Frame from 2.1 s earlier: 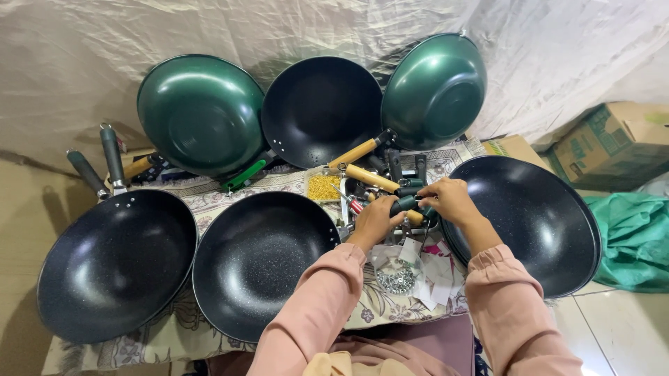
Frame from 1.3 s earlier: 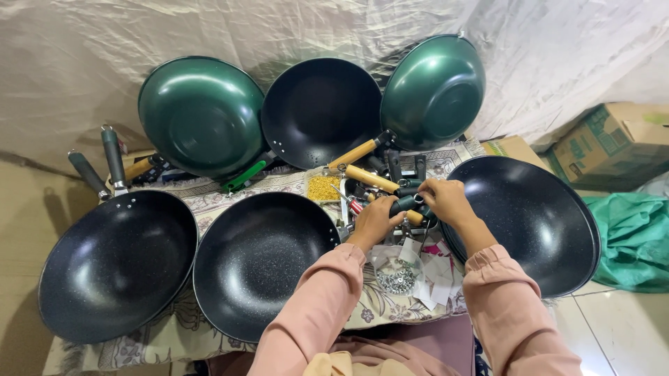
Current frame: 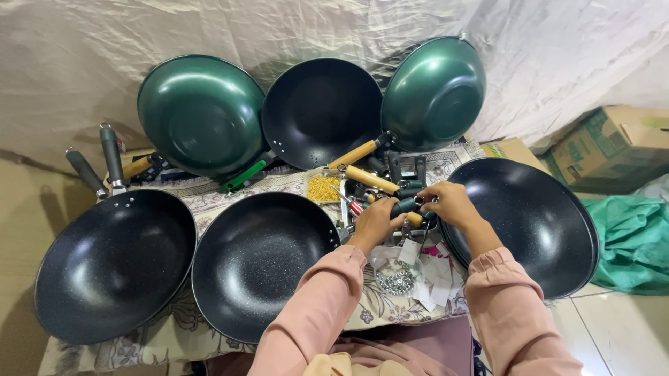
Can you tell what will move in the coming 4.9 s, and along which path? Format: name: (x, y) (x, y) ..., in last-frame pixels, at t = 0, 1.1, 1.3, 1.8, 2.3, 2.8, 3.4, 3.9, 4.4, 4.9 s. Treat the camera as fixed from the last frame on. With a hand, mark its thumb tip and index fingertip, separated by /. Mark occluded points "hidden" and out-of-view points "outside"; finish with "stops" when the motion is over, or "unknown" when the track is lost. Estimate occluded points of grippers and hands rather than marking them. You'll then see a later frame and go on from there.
left hand: (405, 216)/(396, 204) (405, 216)/(396, 203) (405, 215)/(396, 203) (404, 216)/(396, 203) (404, 216)/(396, 204) (405, 217)/(396, 203) (405, 217)/(396, 204) (405, 217)/(395, 205) (404, 219)/(396, 205) (384, 230)/(382, 209)
right hand: (422, 210)/(422, 199) (419, 201)/(422, 199) stops

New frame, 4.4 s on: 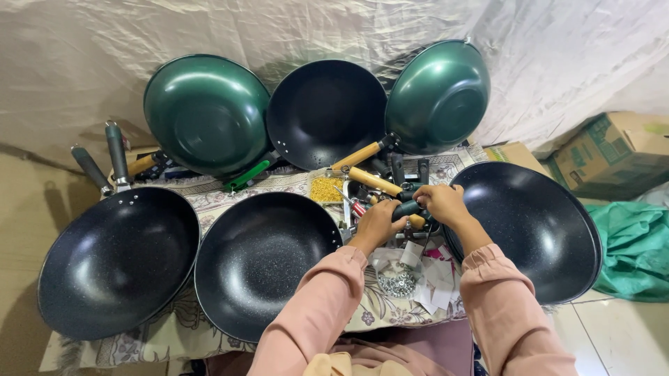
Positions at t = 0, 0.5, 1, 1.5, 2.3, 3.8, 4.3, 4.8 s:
left hand: (406, 220)/(398, 206) (385, 231)/(384, 210) (355, 240)/(353, 229) stops
right hand: (419, 199)/(415, 199) (417, 201)/(419, 197) (428, 211)/(422, 199) stops

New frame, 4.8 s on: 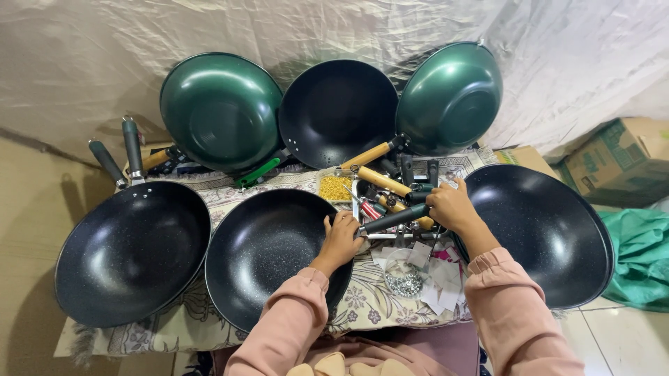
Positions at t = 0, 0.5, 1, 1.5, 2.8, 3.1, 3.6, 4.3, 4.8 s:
black speckled wok with grey-green handle: (279, 262) (279, 262) (279, 262) (279, 263) (284, 259) (287, 262) (297, 269) (307, 272) (311, 275)
left hand: (363, 238)/(360, 233) (364, 238)/(361, 232) (363, 238)/(361, 232) (363, 238)/(361, 232) (274, 220)/(264, 188) (268, 227)/(253, 198) (255, 248)/(233, 223) (255, 263)/(229, 250) (248, 267)/(227, 260)
right hand: (435, 209)/(431, 207) (435, 209)/(431, 206) (435, 208)/(432, 206) (435, 207)/(432, 206) (341, 270)/(354, 277) (350, 255)/(361, 262) (353, 230)/(362, 235) (345, 217)/(356, 220) (338, 217)/(351, 214)

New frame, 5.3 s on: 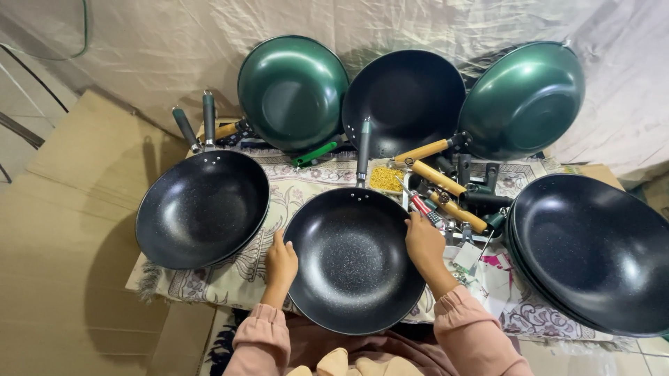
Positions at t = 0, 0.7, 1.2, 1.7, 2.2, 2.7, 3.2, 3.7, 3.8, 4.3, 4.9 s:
black speckled wok with grey-green handle: (354, 260) (358, 256) (356, 256) (356, 254) (348, 247) (337, 235) (332, 235) stops
left hand: (287, 244)/(283, 233) (299, 247)/(287, 234) (298, 245)/(286, 232) (296, 238)/(287, 221) (300, 216)/(300, 190) (330, 191)/(325, 168) (349, 172)/(342, 169) (378, 183)/(377, 184) (378, 185)/(378, 181) (379, 175)/(378, 176) (394, 174)/(396, 167)
right hand: (409, 221)/(413, 219) (406, 212)/(413, 214) (406, 213)/(413, 216) (413, 218)/(409, 203) (410, 236)/(413, 229) (397, 256)/(406, 258) (389, 250)/(401, 257) (393, 178)/(393, 183) (391, 175)/(390, 179) (391, 175)/(389, 180) (395, 170)/(396, 168)

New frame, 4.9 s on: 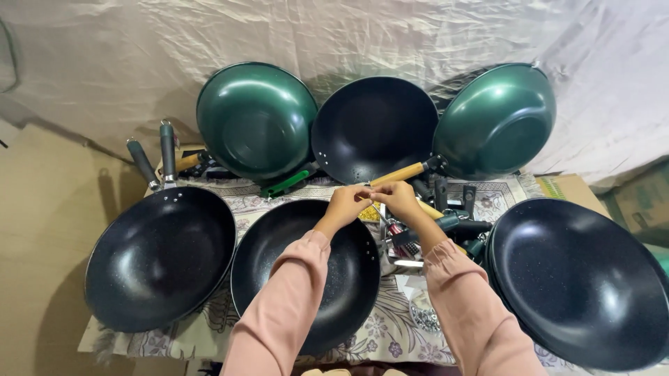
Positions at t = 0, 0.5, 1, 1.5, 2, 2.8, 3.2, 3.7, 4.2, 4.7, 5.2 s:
small thin metal pin: hidden hidden hidden hidden hidden hidden hidden (365, 184) (367, 184) (366, 184) (386, 202)
left hand: (371, 203)/(372, 195) (379, 219)/(375, 209) (354, 206)/(358, 205) (355, 207)/(353, 207) (365, 205)/(365, 204) (362, 208)/(355, 208) (362, 205)/(363, 204) (358, 191)/(360, 188) (360, 192)/(362, 188) (359, 189)/(360, 186) (384, 210)/(385, 201)
right hand: (372, 198)/(373, 195) (382, 200)/(380, 199) (372, 206)/(370, 203) (366, 205)/(367, 207) (372, 201)/(372, 202) (368, 204)/(371, 208) (366, 201)/(367, 199) (368, 187)/(372, 183) (373, 181)/(374, 179) (376, 185)/(377, 185) (385, 200)/(385, 202)

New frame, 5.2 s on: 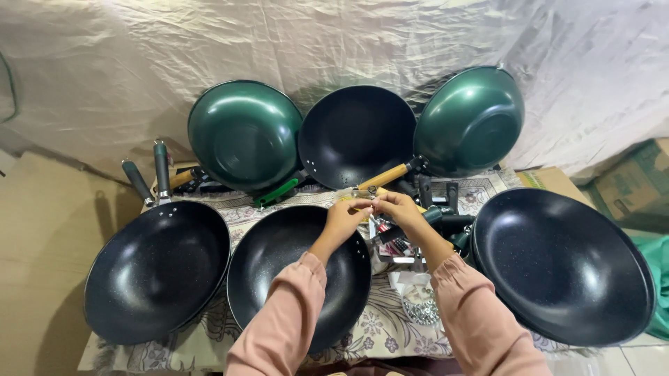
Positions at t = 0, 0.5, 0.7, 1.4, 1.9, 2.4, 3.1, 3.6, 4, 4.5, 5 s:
small pink and white paper tag: hidden (418, 279) (418, 279) hidden hidden (400, 254) (391, 266) (382, 277) (380, 293) (372, 287) (373, 289)
small thin metal pin: (372, 204) (387, 231) (393, 231) (416, 241) (423, 240) (420, 244) (403, 257) (389, 275) hidden hidden hidden
left hand: (371, 211)/(372, 203) (379, 227)/(379, 227) (377, 232)/(376, 233) (403, 268)/(404, 265) (401, 266)/(400, 268) (392, 263)/(390, 255) (390, 278)/(379, 259) (387, 293)/(382, 264) (374, 292)/(384, 278) (376, 297)/(375, 280) (378, 299)/(376, 282)
right hand: (371, 202)/(371, 203) (397, 240)/(393, 234) (409, 237)/(408, 234) (419, 232)/(423, 235) (425, 239)/(429, 235) (421, 250)/(424, 240) (404, 264)/(408, 256) (395, 283)/(393, 271) (388, 287)/(384, 275) (388, 295)/(385, 275) (388, 296)/(387, 282)

